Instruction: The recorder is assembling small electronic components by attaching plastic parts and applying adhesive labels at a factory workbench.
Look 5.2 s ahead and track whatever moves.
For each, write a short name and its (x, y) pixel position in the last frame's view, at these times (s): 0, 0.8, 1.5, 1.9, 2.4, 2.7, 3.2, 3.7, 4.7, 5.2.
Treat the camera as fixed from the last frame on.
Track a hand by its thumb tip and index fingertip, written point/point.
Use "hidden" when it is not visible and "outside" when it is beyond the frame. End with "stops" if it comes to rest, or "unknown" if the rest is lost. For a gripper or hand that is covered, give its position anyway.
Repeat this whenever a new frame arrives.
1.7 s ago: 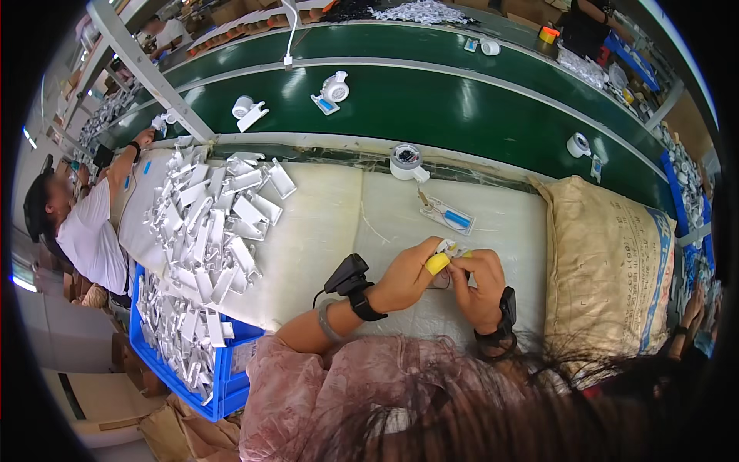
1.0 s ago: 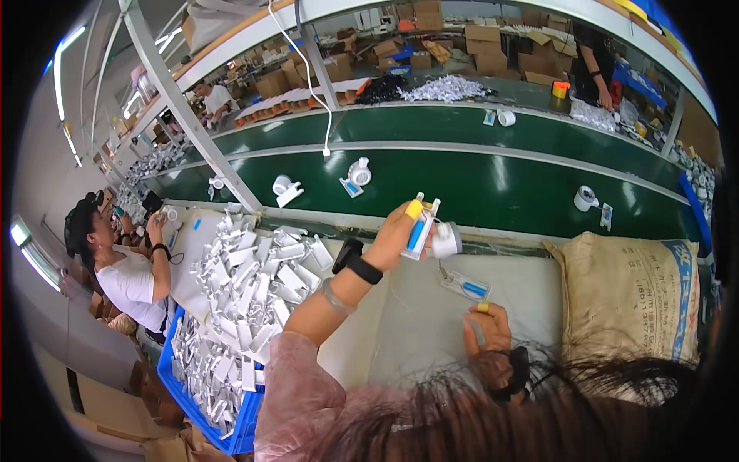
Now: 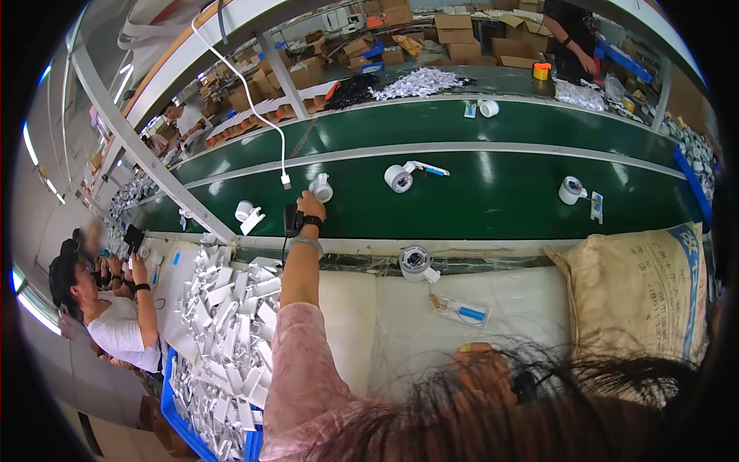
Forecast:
white mini fan assembly with blue battery: (320, 189) (342, 217) (445, 374) (452, 384) (449, 353) (453, 341) (455, 348) (459, 350) (465, 352) (465, 352)
left hand: (320, 203)/(311, 196) (332, 181)/(341, 177) (451, 375)/(463, 360) (432, 379)/(453, 364) (441, 341)/(450, 312) (447, 349)/(453, 322) (453, 344)/(464, 321) (453, 352)/(469, 324) (457, 365)/(470, 345) (458, 364)/(469, 344)
right hand: (458, 367)/(459, 358) (451, 369)/(451, 361) (463, 376)/(454, 360) (478, 367)/(472, 361) (469, 367)/(467, 371) (472, 359)/(482, 355) (480, 354)/(486, 351) (476, 360)/(477, 359) stops

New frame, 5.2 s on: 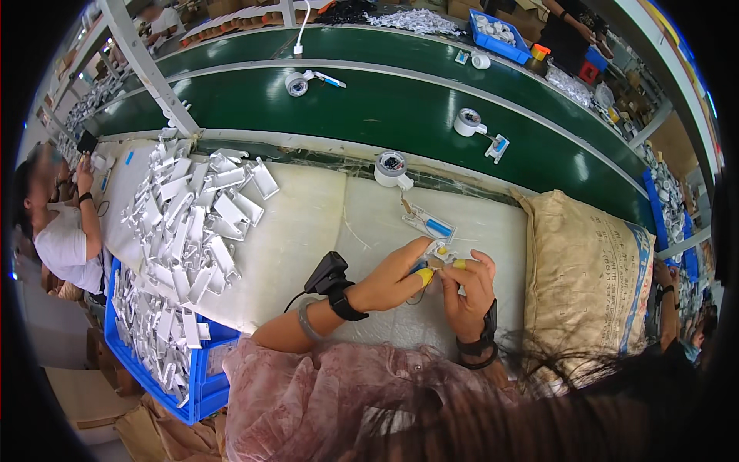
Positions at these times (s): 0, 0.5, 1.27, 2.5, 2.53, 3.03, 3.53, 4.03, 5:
right hand: (447, 274)/(448, 270) (445, 274)/(446, 270) (444, 274)/(447, 270) (443, 272)/(445, 269) (443, 273)/(445, 269) (441, 273)/(445, 268) (443, 273)/(447, 270) (445, 271)/(447, 268) (569, 359)/(520, 369)

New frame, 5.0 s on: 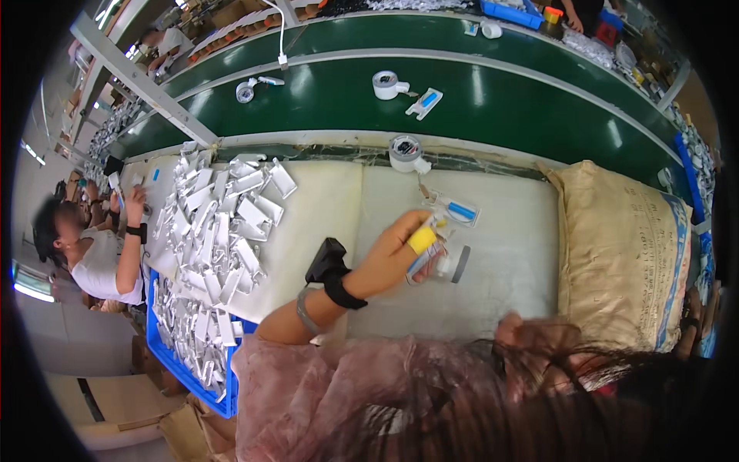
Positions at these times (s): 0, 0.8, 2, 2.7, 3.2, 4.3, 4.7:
white mini fan assembly with blue battery: (435, 251) (290, 97) (280, 87) stops
white mini fan assembly with blue battery: (402, 90) (402, 90) (380, 84) (442, 151) (463, 230) (451, 286) (442, 271)
left hand: (425, 230)/(439, 228) (263, 98)/(262, 103) (362, 117)/(366, 112) (333, 121)/(338, 114) (423, 214)/(433, 198) (413, 255)/(421, 248) (405, 246)/(410, 237)
right hand: (590, 359)/(536, 369) (592, 352)/(539, 348) (491, 326)/(474, 317) (432, 274)/(435, 272) (436, 262)/(445, 239) (432, 281)/(435, 277) (436, 280)/(434, 271)

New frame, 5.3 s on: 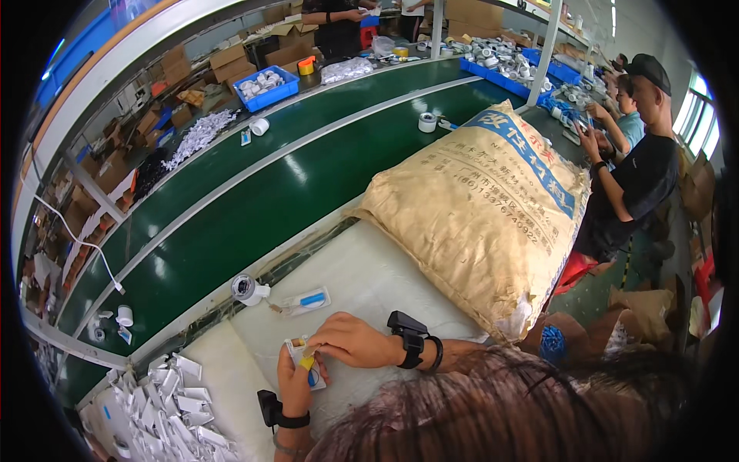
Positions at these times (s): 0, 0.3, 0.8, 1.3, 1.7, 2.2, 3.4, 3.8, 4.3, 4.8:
left hand: (309, 354)/(306, 344) (313, 359)/(308, 345) (307, 357)/(304, 343) (311, 357)/(306, 344) (312, 359)/(305, 344) (324, 361)/(314, 338) stops
right hand: (322, 351)/(313, 344) (324, 359)/(311, 353) (325, 357)/(317, 352) (325, 357)/(317, 352) (325, 358)/(318, 352) (334, 346)/(326, 343) stops

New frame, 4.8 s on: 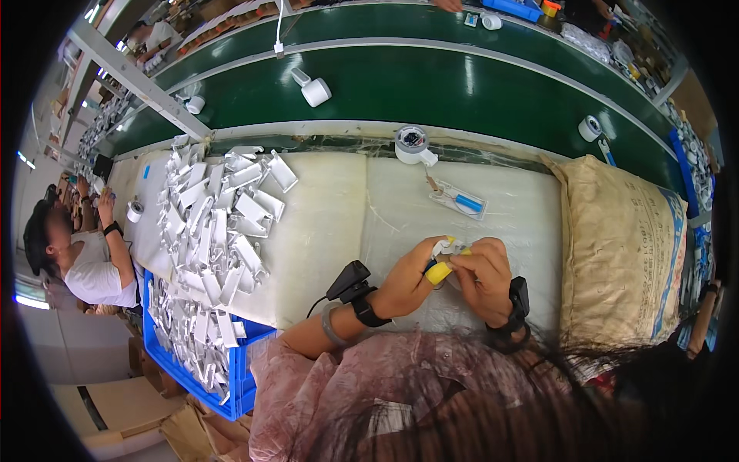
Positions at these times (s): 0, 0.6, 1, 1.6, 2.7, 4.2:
white mini fan assembly with blue battery: (443, 254) (449, 264) (449, 283) (440, 300) (265, 76) (265, 76)
white mini fan assembly with blue battery: (430, 166) (430, 166) (430, 166) (430, 166) (430, 166) (436, 263)
left hand: (443, 268)/(446, 240) (434, 262)/(445, 246) (442, 265)/(447, 254) (437, 249)/(444, 250) (438, 170)/(446, 153) (426, 300)/(443, 279)
right hand: (453, 265)/(456, 259) (452, 264)/(454, 258) (451, 266)/(452, 261) (450, 262)/(451, 254) (446, 262)/(446, 252) (455, 266)/(443, 248)

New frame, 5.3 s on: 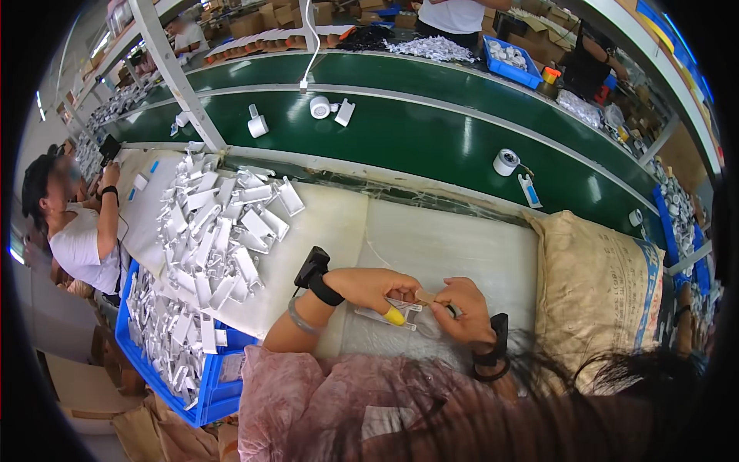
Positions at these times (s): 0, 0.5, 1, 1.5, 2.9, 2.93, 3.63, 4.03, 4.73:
white mini fan assembly with blue battery: (411, 314) (423, 284) (427, 281) (430, 273) (440, 280) (439, 280) (442, 278) (400, 196) (369, 124)
left hand: (400, 321)/(418, 304) (411, 278)/(413, 260) (414, 280)/(432, 259) (425, 267)/(433, 263) (436, 295)/(445, 276) (437, 294)/(445, 274) (434, 286)/(438, 282) (378, 173)/(383, 168) (467, 172)/(447, 160)
right hand: (434, 306)/(436, 302) (434, 306)/(433, 288) (433, 310)/(432, 302) (453, 285)/(457, 285) (447, 292)/(451, 288) (447, 292)/(451, 288) (443, 295)/(447, 290) (441, 291)/(446, 276) (437, 291)/(441, 278)

